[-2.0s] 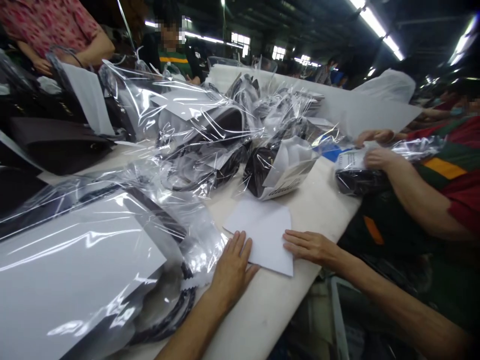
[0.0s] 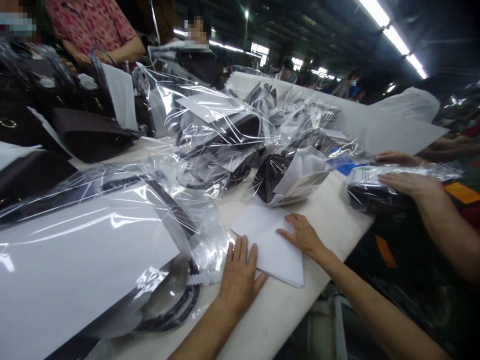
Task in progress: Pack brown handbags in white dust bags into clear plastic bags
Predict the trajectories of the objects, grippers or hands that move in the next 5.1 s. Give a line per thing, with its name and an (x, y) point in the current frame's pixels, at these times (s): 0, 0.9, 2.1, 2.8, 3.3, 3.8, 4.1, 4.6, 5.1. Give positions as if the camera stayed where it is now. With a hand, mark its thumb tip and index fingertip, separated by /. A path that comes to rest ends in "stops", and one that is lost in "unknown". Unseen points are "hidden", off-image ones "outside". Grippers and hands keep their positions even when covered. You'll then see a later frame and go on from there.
brown handbag in white wrap: (94, 265) (94, 265) (101, 278) (74, 243) (75, 235) (48, 220) (41, 217) (47, 218) (26, 210)
clear plastic bag with logo: (97, 255) (97, 255) (122, 261) (112, 255) (123, 262) (125, 250) (125, 247) (120, 248) (113, 238)
white cardboard sheet: (79, 265) (79, 265) (94, 253) hidden hidden hidden hidden hidden hidden
white cardboard sheet with tan back: (270, 240) (266, 247) (302, 337) outside (116, 310) outside outside (84, 294) (88, 270)
left hand: (265, 272)/(256, 246) (248, 272)/(244, 249) (155, 342)/(175, 314) (111, 301)/(145, 262) (115, 301)/(145, 252) (91, 273)/(102, 260) (91, 274)/(106, 259) (102, 277)/(121, 255) (74, 253)/(95, 228)
right hand: (280, 233)/(284, 222) (278, 289)/(275, 279) (331, 326)/(318, 330) outside (144, 284)/(135, 280) (95, 346)/(78, 333) (116, 341)/(106, 321) (125, 260)/(122, 248) (126, 249)/(125, 237)

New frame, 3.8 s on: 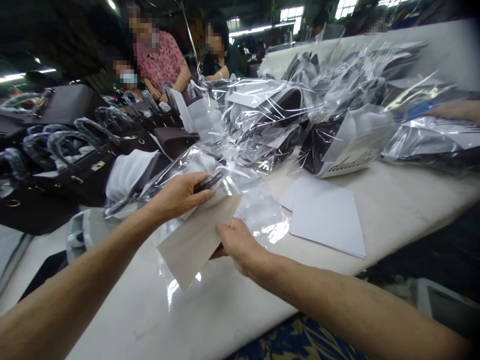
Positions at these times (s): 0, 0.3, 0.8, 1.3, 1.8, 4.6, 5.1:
brown handbag in white wrap: (184, 175) (182, 173) (184, 174) (176, 173) (182, 180) hidden (204, 292)
clear plastic bag with logo: (210, 205) (210, 203) (207, 203) (202, 198) (203, 199) hidden (205, 277)
white cardboard sheet with tan back: (199, 240) (206, 239) (207, 209) (203, 204) (169, 194) hidden (88, 346)
left hand: (214, 191)/(214, 190) (214, 191)/(215, 189) (218, 195)/(220, 190) (203, 185)/(206, 176) (170, 160)/(176, 154) (103, 334)/(128, 305) (27, 316)/(77, 259)
right hand: (219, 228)/(210, 223) (228, 228)/(219, 222) (219, 199)/(215, 193) (216, 196)/(212, 192) (217, 173)/(208, 181) unknown

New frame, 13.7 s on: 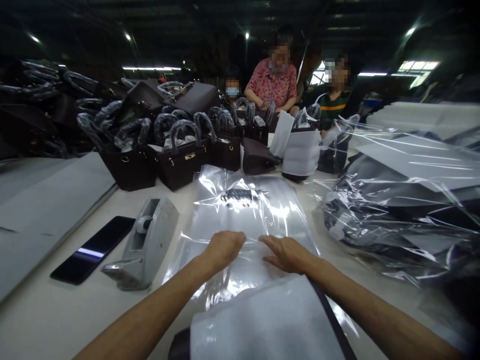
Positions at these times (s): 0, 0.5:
right hand: (266, 256)/(261, 242) (264, 248)/(270, 249)

